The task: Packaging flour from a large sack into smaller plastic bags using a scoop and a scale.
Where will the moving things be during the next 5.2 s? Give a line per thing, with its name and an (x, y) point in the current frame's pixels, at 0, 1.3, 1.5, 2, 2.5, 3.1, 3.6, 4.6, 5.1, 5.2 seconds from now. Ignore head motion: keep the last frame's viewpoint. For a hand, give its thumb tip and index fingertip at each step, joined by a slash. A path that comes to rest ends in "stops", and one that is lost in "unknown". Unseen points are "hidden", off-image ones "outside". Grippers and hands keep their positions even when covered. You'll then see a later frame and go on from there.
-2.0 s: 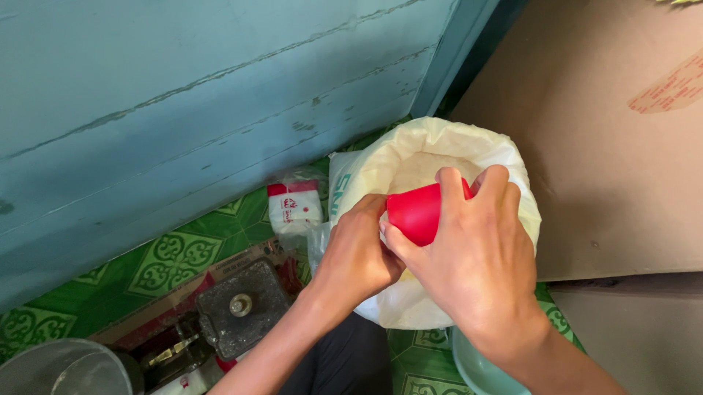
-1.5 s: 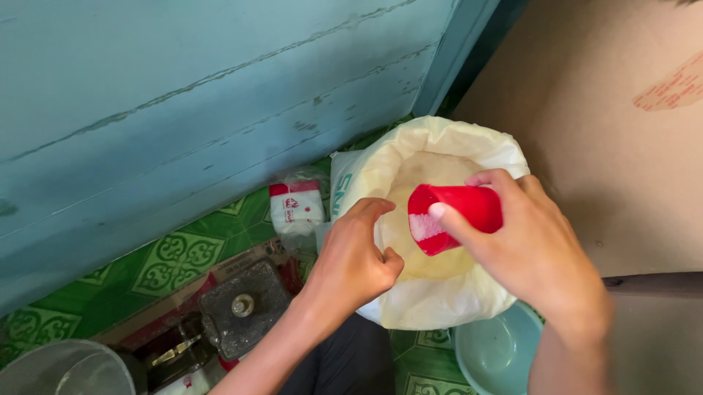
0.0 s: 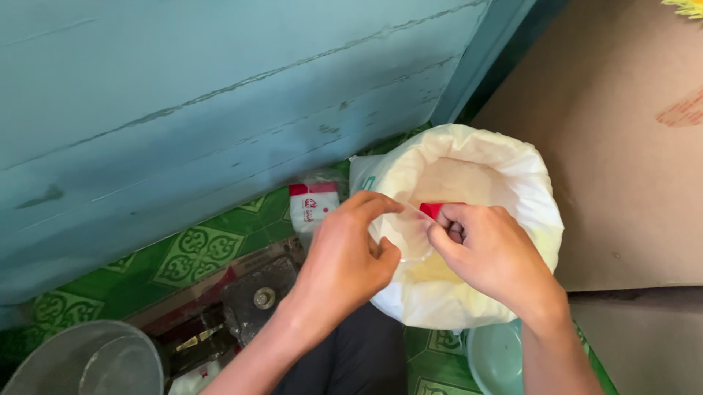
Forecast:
red plastic scoop cup: (437, 211) (437, 211) (437, 211) (437, 211) (442, 216) (444, 208) (434, 218) (481, 218) (459, 218) (459, 219)
small clear plastic bag: (405, 234) (395, 227) (412, 227) (421, 240) (414, 234) (412, 232) (411, 231) (421, 231) stops
left hand: (379, 245)/(399, 219) (367, 248)/(377, 211) (388, 247)/(397, 211) (402, 253)/(408, 219) (394, 253)/(403, 217) (399, 252)/(405, 212) (398, 252)/(405, 214) (406, 248)/(415, 213) (411, 248)/(420, 223) (412, 249)/(422, 223)
right hand: (434, 226)/(454, 256) (431, 222)/(431, 238) (441, 233)/(455, 251) (443, 242)/(455, 261) (427, 212)/(462, 194) (421, 219)/(449, 190) (426, 230)/(438, 205) (481, 215)/(500, 189) (434, 219)/(480, 196) (431, 219)/(481, 198)

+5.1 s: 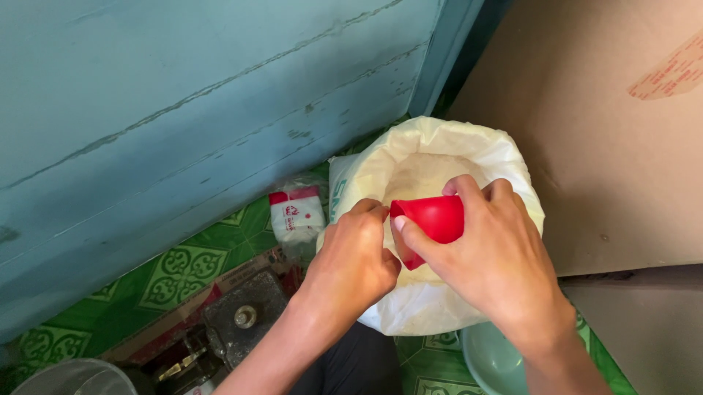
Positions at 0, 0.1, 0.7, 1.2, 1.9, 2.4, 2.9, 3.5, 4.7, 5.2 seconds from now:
red plastic scoop cup: (429, 224) (429, 225) (419, 221) (415, 218) (406, 218) (403, 216) (415, 214) (439, 216) (413, 228) (413, 228)
small clear plastic bag: (390, 237) (390, 237) (385, 240) (378, 239) (371, 241) (370, 239) (376, 237) (364, 240) (290, 295) (272, 303)
left hand: (381, 259)/(391, 232) (382, 260)/(392, 231) (386, 258)/(386, 239) (390, 253)/(385, 238) (381, 256)/(381, 235) (378, 255)/(379, 232) (371, 261)/(380, 218) (348, 263)/(354, 216) (271, 298)/(275, 287) (269, 312)/(261, 310)
right hand: (401, 227)/(450, 199) (398, 228)/(451, 201) (390, 229)/(448, 206) (385, 229)/(444, 204) (377, 225)/(436, 197) (373, 222)/(434, 193) (386, 224)/(443, 182) (449, 212)/(458, 190) (313, 274)/(332, 289) (289, 290)/(308, 302)

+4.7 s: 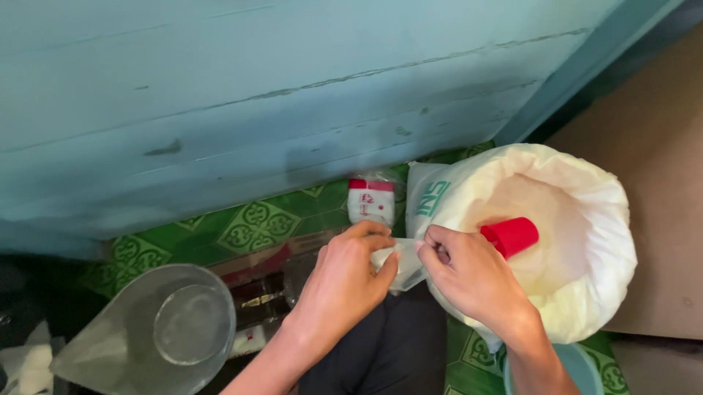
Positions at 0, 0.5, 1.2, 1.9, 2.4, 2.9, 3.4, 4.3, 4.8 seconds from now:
red plastic scoop cup: (510, 237) (510, 237) (510, 237) (510, 237) (510, 237) (510, 237) (510, 237) (518, 212) (485, 223)
small clear plastic bag: (401, 262) (383, 265) (369, 258) (373, 253) (443, 238) (488, 241) (493, 242) (489, 236) (484, 236)
left hand: (391, 259)/(389, 252) (379, 272)/(367, 270) (345, 258)/(361, 244) (355, 257)/(364, 233) (418, 246)/(423, 217) (468, 261)/(462, 226) (472, 260)/(471, 229) (467, 253)/(470, 219) (466, 260)/(470, 218)
right hand: (424, 249)/(436, 267) (405, 256)/(418, 272) (392, 259)/(410, 276) (398, 258)/(412, 270) (462, 241)/(477, 259) (505, 240)/(518, 268) (524, 219)/(526, 247) (498, 227)/(531, 196) (469, 235)/(492, 206)

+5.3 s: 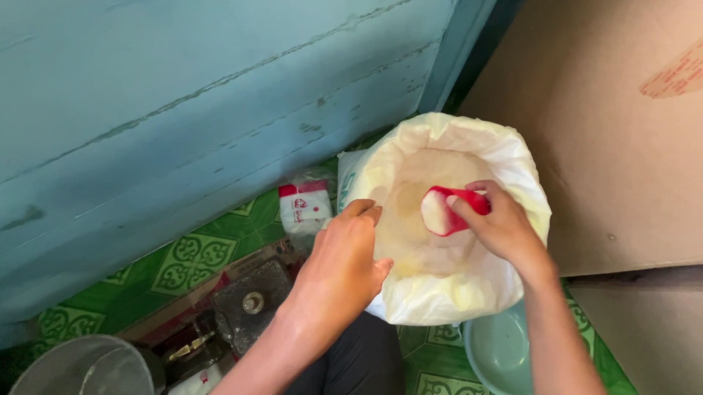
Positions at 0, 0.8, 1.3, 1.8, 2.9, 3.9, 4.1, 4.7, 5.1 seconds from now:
red plastic scoop cup: (454, 210) (446, 217) (433, 222) (429, 222) (422, 216) (411, 210) (406, 209) (398, 208) (400, 205)
left hand: (383, 266)/(379, 215) (389, 260)/(390, 226) (391, 263)/(395, 228) (394, 262)/(395, 231) (401, 258)/(394, 228) (401, 254)/(393, 219) (400, 255)/(390, 217) (389, 249)/(385, 213) (390, 254)/(382, 213)
right hand: (458, 204)/(470, 193) (447, 208)/(467, 191) (418, 217)/(456, 200) (403, 218)/(459, 211) (395, 217)/(456, 197) (378, 212)/(446, 190) (377, 212)/(443, 190) (367, 212)/(428, 194) (370, 211)/(433, 182)

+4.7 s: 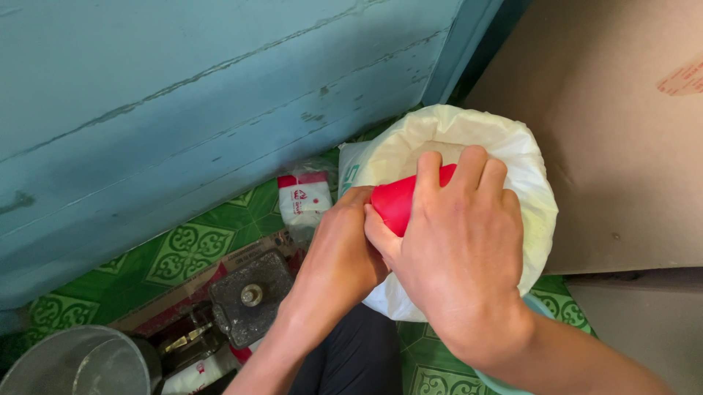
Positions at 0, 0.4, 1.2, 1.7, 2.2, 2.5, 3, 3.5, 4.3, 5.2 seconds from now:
red plastic scoop cup: (404, 202) (406, 199) (437, 207) (451, 203) (432, 211) (434, 217) stops
small clear plastic bag: hidden hidden (381, 230) (374, 231) (353, 227) (344, 229) (295, 251) (180, 322) outside (104, 368)
left hand: (394, 244)/(390, 207) (395, 249)/(387, 207) (383, 260)/(376, 202) (374, 267)/(369, 208) (354, 261)/(350, 203) (340, 261)/(336, 204) (283, 270)/(287, 224) (124, 357)/(161, 296) outside/(23, 387) outside/(81, 359)
right hand: (372, 206)/(436, 188) (375, 205)/(441, 176) (447, 194)/(452, 181) (457, 193)/(470, 189) (425, 196)/(451, 184) (384, 205)/(420, 243) (325, 233)/(357, 261) (223, 292)/(256, 310) (104, 363)/(133, 378) (142, 346)/(163, 349)

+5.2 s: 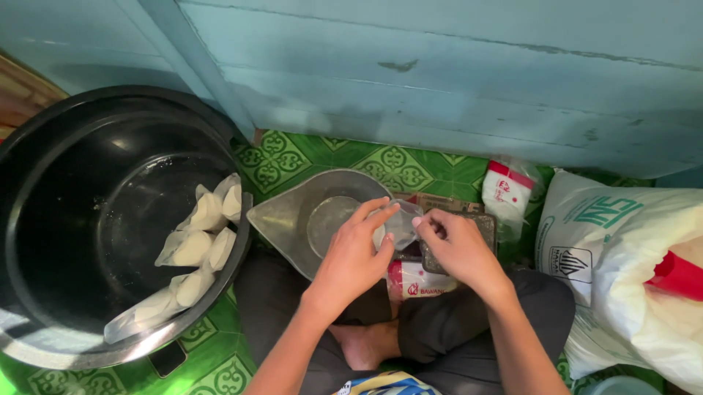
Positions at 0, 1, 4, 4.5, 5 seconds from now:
left hand: (384, 240)/(397, 209) (384, 256)/(383, 246) unknown
right hand: (422, 227)/(421, 238) (414, 250)/(410, 244) unknown

